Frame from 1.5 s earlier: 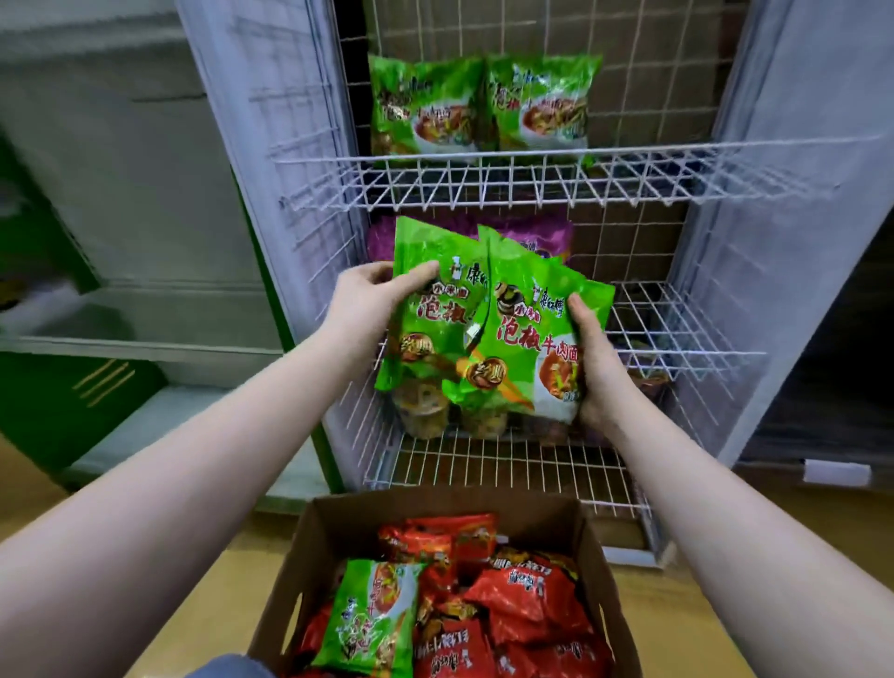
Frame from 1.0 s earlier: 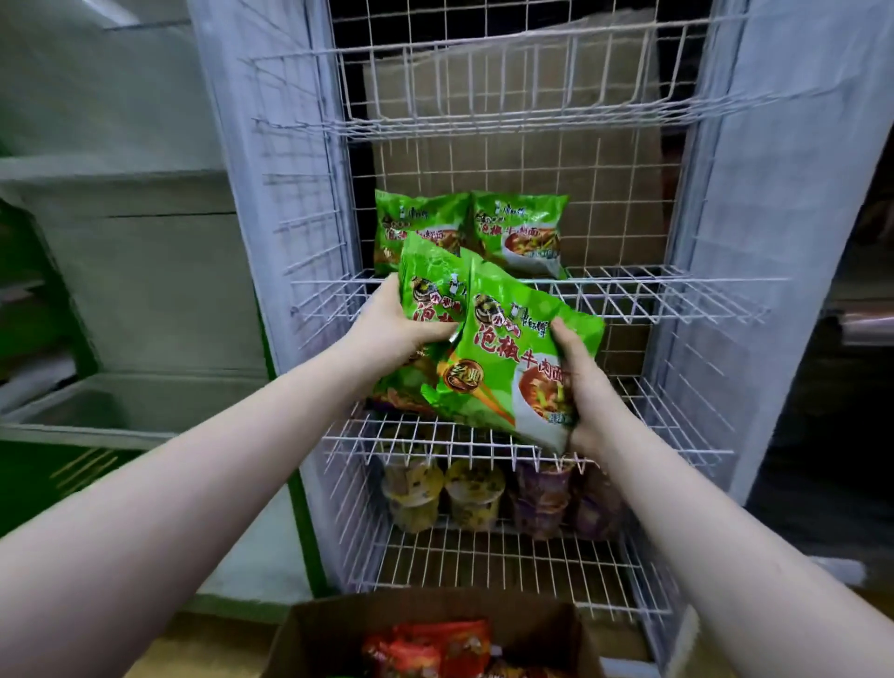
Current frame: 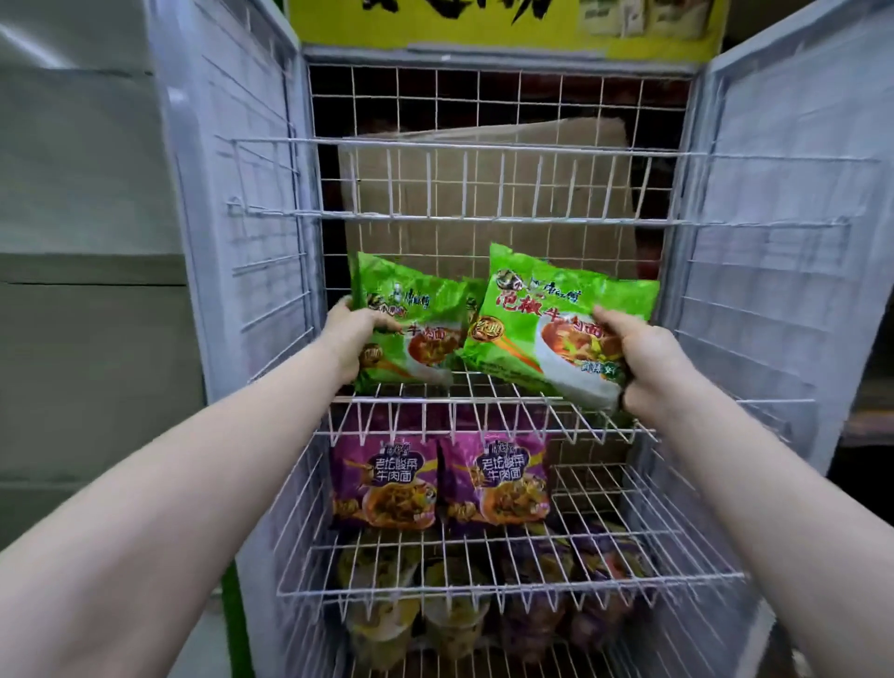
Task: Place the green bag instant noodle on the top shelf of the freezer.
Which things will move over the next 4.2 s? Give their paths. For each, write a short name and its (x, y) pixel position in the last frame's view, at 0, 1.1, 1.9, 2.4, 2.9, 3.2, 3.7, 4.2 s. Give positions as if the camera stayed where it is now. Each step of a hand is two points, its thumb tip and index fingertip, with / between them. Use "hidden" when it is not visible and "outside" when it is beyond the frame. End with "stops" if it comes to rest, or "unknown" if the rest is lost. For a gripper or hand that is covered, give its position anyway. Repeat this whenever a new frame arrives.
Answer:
green instant noodle bag: (412, 324) (393, 327) (389, 318) (396, 324) stops
green instant noodle bag: (556, 327) (532, 326) (525, 331) (517, 328) (515, 328) (510, 321) (507, 330) (517, 327)
left hand: (404, 333)/(389, 307) (380, 328)/(332, 312) (456, 336)/(436, 296) (493, 332)/(466, 296) (489, 336)/(459, 276) (508, 357)/(499, 348) (499, 345)/(483, 322) (515, 442)/(511, 433)
right hand: (581, 308)/(581, 319) (552, 308)/(562, 315) (546, 313)/(558, 319) (551, 322)/(593, 323) (507, 356)/(522, 340) (498, 357)/(518, 341) (508, 302)/(509, 290) (546, 440)/(533, 426)

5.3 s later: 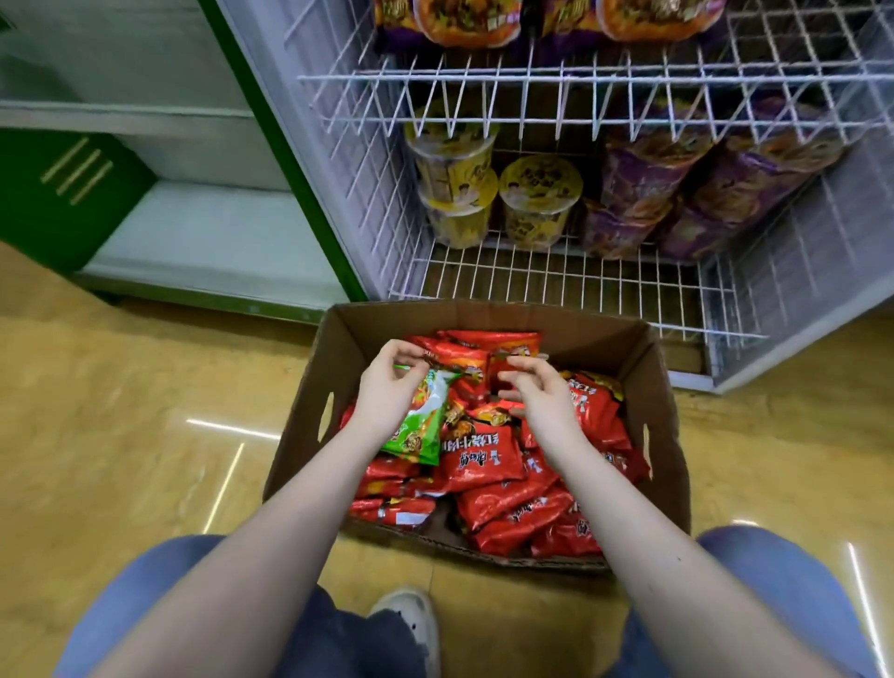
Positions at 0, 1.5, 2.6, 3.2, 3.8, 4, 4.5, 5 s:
green instant noodle bag: (418, 415) (423, 399) (445, 258) hidden hidden hidden outside outside
left hand: (423, 361)/(421, 355) (416, 405)/(384, 385) (330, 64)/(344, 252) unknown
right hand: (514, 373)/(505, 361) (491, 403)/(494, 388) (558, 147)/(635, 155) unknown

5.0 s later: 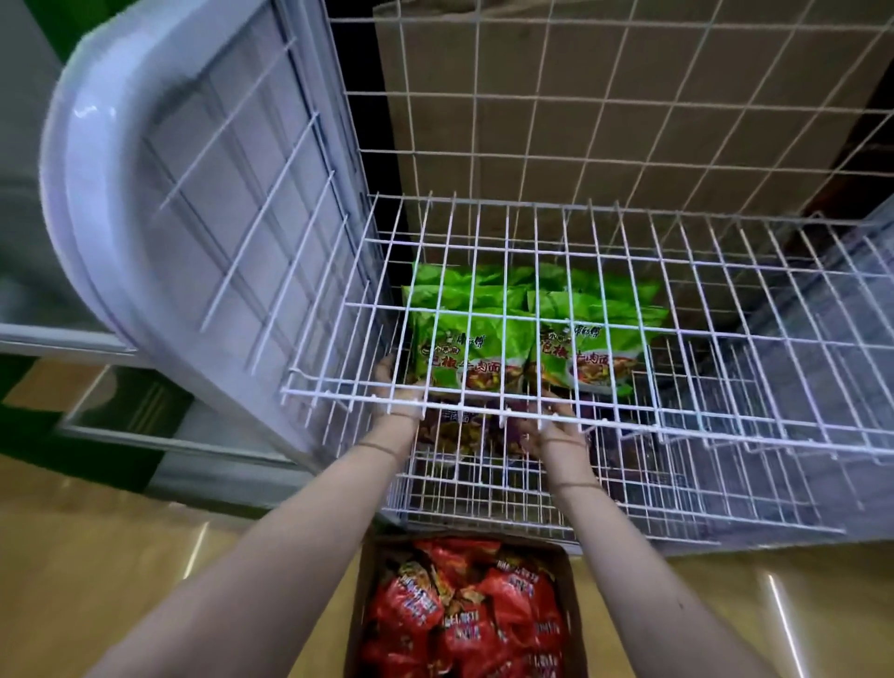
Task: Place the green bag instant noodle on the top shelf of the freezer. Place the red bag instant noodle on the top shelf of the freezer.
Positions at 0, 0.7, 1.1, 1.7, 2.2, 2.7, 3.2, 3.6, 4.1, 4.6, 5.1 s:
green instant noodle bag: (472, 352) (455, 369) stops
red instant noodle bag: (409, 600) (409, 600) (409, 600) (409, 600) (409, 600) (409, 600) (418, 592) (413, 583) (419, 581) (447, 602) (449, 607)
red instant noodle bag: (447, 562) (447, 562) (447, 562) (447, 562) (447, 562) (447, 562) (447, 562) (443, 559) (433, 580) (461, 615) (467, 634)
left hand: (423, 382)/(403, 370) (429, 499)/(426, 482) (433, 626)/(435, 605) outside outside/(347, 676) (396, 627)/(391, 626) (421, 591)/(408, 600) (437, 594)/(405, 576) (421, 570)/(421, 570) (442, 596)/(444, 602) (444, 601)/(438, 588)
right hand: (531, 418)/(540, 397) (532, 522)/(537, 490) (547, 670)/(552, 618) outside outside (449, 635)/(449, 625) (463, 583)/(473, 571) (449, 572)/(464, 561) (433, 595)/(445, 593) (463, 608)/(464, 599) (469, 604)/(457, 610)

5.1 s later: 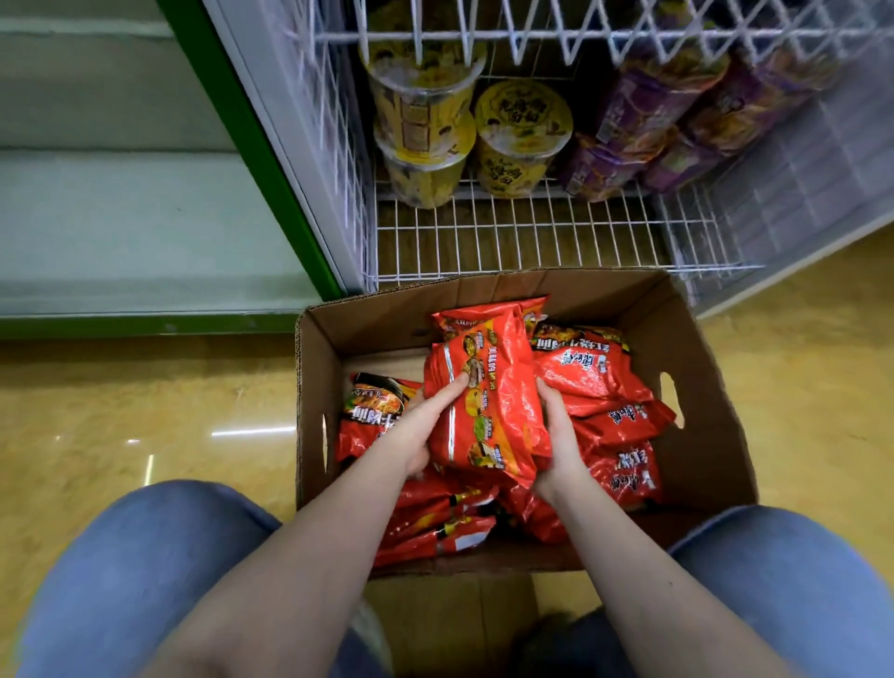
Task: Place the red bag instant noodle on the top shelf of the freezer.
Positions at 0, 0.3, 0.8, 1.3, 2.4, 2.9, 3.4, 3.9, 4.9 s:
red instant noodle bag: (482, 398) (517, 343) hidden hidden hidden hidden hidden hidden hidden
red instant noodle bag: (535, 419) (676, 377) hidden hidden hidden hidden hidden hidden hidden
left hand: (477, 379)/(451, 384) (528, 283)/(465, 332) unknown
right hand: (528, 375)/(503, 392) (635, 284)/(571, 325) unknown

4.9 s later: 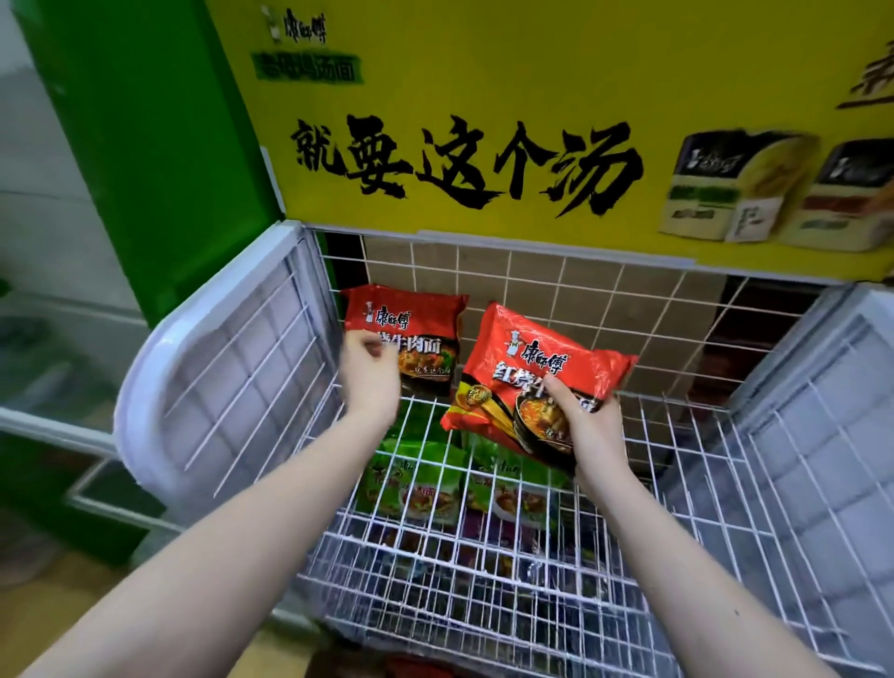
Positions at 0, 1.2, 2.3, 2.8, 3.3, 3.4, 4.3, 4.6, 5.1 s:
red instant noodle bag: (538, 389) (534, 357) (525, 369) stops
left hand: (388, 339)/(379, 334) (496, 351)/(480, 347) outside outside outside outside outside outside outside
right hand: (540, 374)/(565, 366) (568, 365)/(598, 357) outside outside outside outside outside outside outside

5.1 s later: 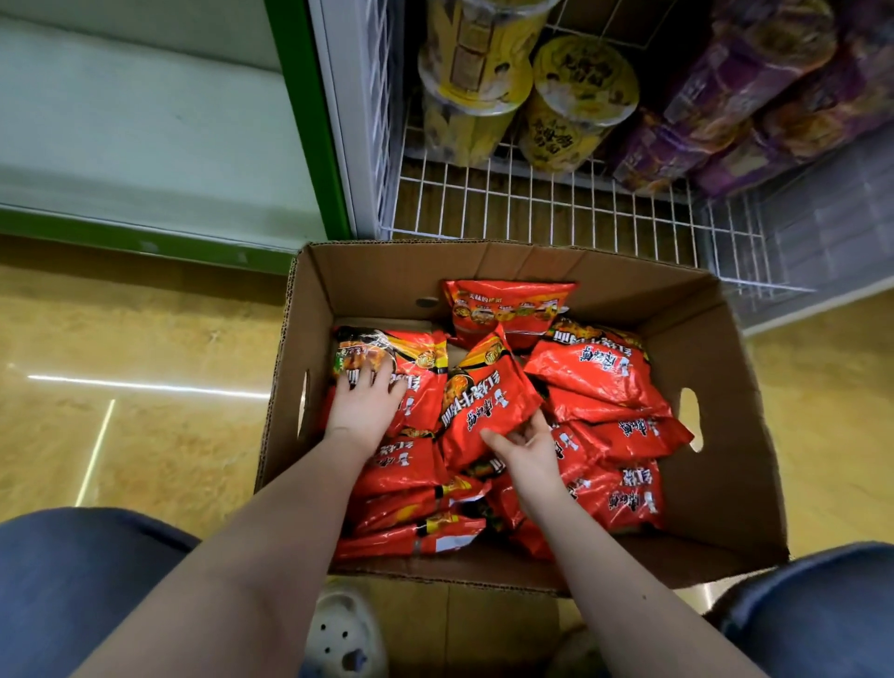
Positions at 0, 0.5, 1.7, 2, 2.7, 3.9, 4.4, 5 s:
red instant noodle bag: (391, 379) (396, 380) (581, 341) outside hidden hidden hidden hidden
red instant noodle bag: (486, 400) (493, 402) (674, 346) outside hidden hidden hidden hidden
left hand: (367, 410)/(400, 365) (385, 400)/(396, 377) (613, 344)/(521, 272) unknown
right hand: (478, 431)/(504, 397) (487, 418)/(510, 396) (608, 337)/(612, 328) unknown

